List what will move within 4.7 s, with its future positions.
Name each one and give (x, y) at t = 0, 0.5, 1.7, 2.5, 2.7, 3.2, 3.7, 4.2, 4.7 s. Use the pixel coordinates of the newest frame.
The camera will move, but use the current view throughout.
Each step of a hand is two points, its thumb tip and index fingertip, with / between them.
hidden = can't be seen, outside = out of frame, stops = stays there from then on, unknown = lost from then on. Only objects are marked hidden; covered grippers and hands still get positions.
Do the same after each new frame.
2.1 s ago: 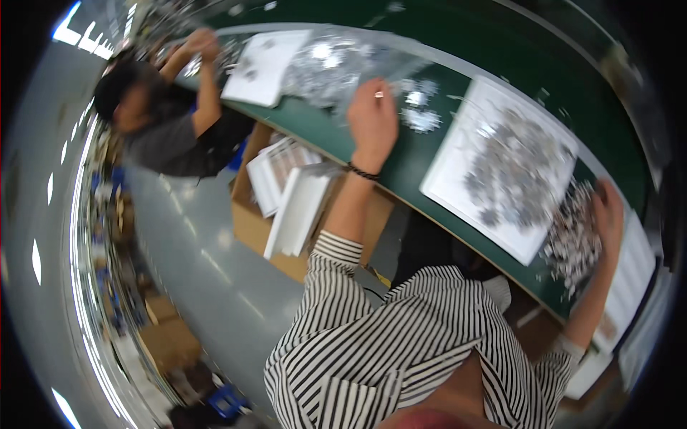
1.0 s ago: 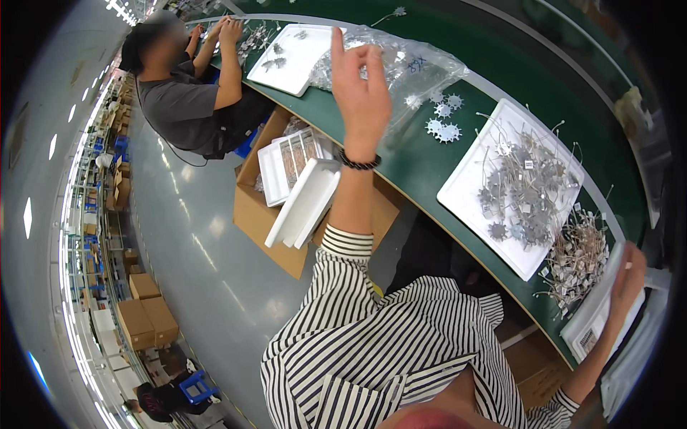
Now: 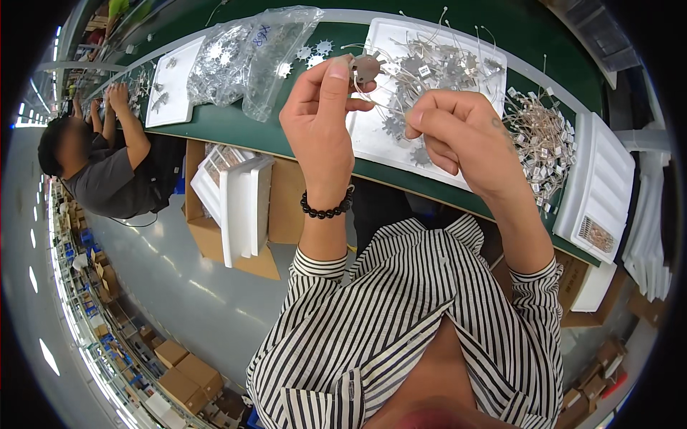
silver gear-shaped metal plate: (366, 69) (352, 74) (410, 120) outside outside outside outside outside hidden
thin wire with white connector: (378, 104) (370, 105) (404, 117) outside outside outside outside outside hidden
silver gear-shaped metal plate: hidden hidden hidden hidden hidden (304, 90) (295, 97) (289, 104) (371, 101)
thin wire with white connector: hidden hidden hidden hidden hidden hidden (537, 78) (557, 89) (397, 123)
left hand: (333, 71)/(342, 62) (326, 77)/(336, 66) (391, 128)/(389, 118) outside outside (319, 98)/(306, 81) (310, 103)/(288, 86) (299, 114)/(283, 93) (369, 126)/(361, 86)
right hand: (410, 120)/(408, 136) (408, 112)/(403, 131) (409, 135)/(405, 100) (515, 187)/(510, 169) (513, 197)/(506, 184) (539, 175)/(535, 162) (541, 85)/(543, 82) (564, 63)/(556, 59) (420, 141)/(418, 140)

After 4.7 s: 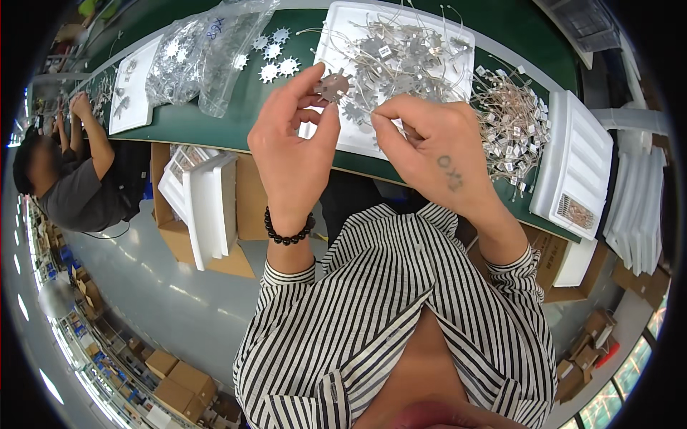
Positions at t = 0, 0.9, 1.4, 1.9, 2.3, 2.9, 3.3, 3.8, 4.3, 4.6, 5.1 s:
silver gear-shaped metal plate: (334, 86) (329, 120) (377, 112) (554, 73) outside outside stops
thin wire with white connector: (361, 107) (375, 111) (383, 113) (547, 51) outside outside stops
silver gear-shaped metal plate: (239, 61) (239, 61) (239, 61) (239, 61) (239, 61) (239, 61) (242, 63) (291, 54) (329, 61) (377, 63) (379, 73)
thin wire with white connector: hidden hidden hidden hidden hidden hidden hidden hidden (519, 71) (487, 70) (389, 81)
left hand: (332, 112)/(322, 71) (333, 134)/(342, 93) (363, 147)/(365, 96) (457, 35)/(473, 20) outside (245, 71)/(232, 64) (253, 62)/(243, 53) (278, 60)/(267, 51) (317, 71)/(308, 54) (368, 78)/(354, 53) (369, 89)/(364, 65)
right hand: (386, 125)/(384, 124) (377, 134)/(378, 134) (376, 133)/(376, 122) (470, 106)/(465, 82) (529, 126)/(522, 107) (506, 64)/(506, 60) (506, 67)/(509, 65) (498, 59)/(501, 59) (527, 40)/(524, 41) (434, 65)/(431, 68) (397, 90)/(397, 94)

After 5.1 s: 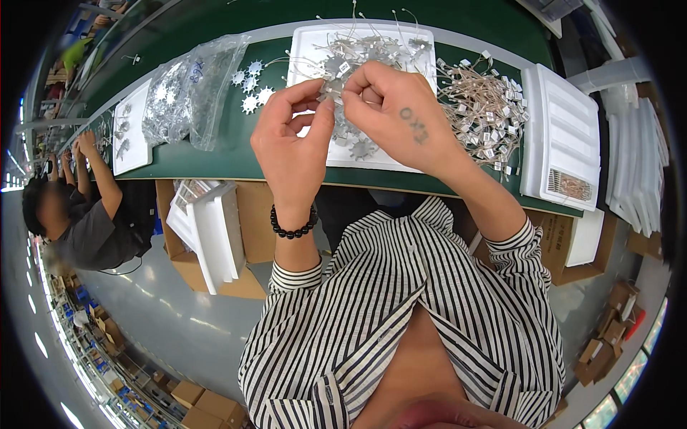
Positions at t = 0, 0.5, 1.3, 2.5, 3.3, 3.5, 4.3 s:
silver gear-shaped metal plate: (333, 90) (359, 83) outside outside outside hidden hidden
thin wire with white connector: (346, 94) (359, 91) outside outside hidden hidden hidden
silver gear-shaped metal plate: (238, 77) (238, 77) hidden (239, 74) (315, 85) (315, 83) (318, 88)
thin wire with white connector: hidden hidden hidden (532, 18) (372, 109) (367, 113) (370, 149)
left hand: (328, 106)/(319, 85) (347, 100)/(348, 84) outside (246, 73)/(228, 68) (328, 95)/(304, 64) (330, 99)/(307, 65) (330, 105)/(313, 72)
right hand: (351, 102)/(353, 105) (361, 114)/(358, 96) (486, 66)/(489, 61) (539, 25)/(538, 24) (380, 137)/(380, 136) (379, 139)/(382, 142) (389, 162)/(396, 167)

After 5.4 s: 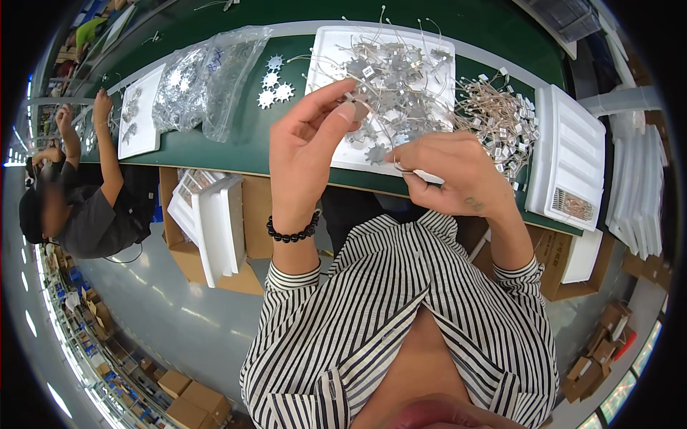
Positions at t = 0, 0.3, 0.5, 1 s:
silver gear-shaped metal plate: (355, 102) (362, 77) (430, 75) (489, 47)
thin wire with white connector: (393, 153) (394, 136) (432, 76) (466, 17)
left hand: (349, 112)/(351, 85) (351, 95)/(354, 76) (409, 75)/(408, 57) outside
right hand: (415, 173)/(407, 167) (423, 162)/(410, 145) (435, 111)/(436, 77) (477, 61)/(480, 47)

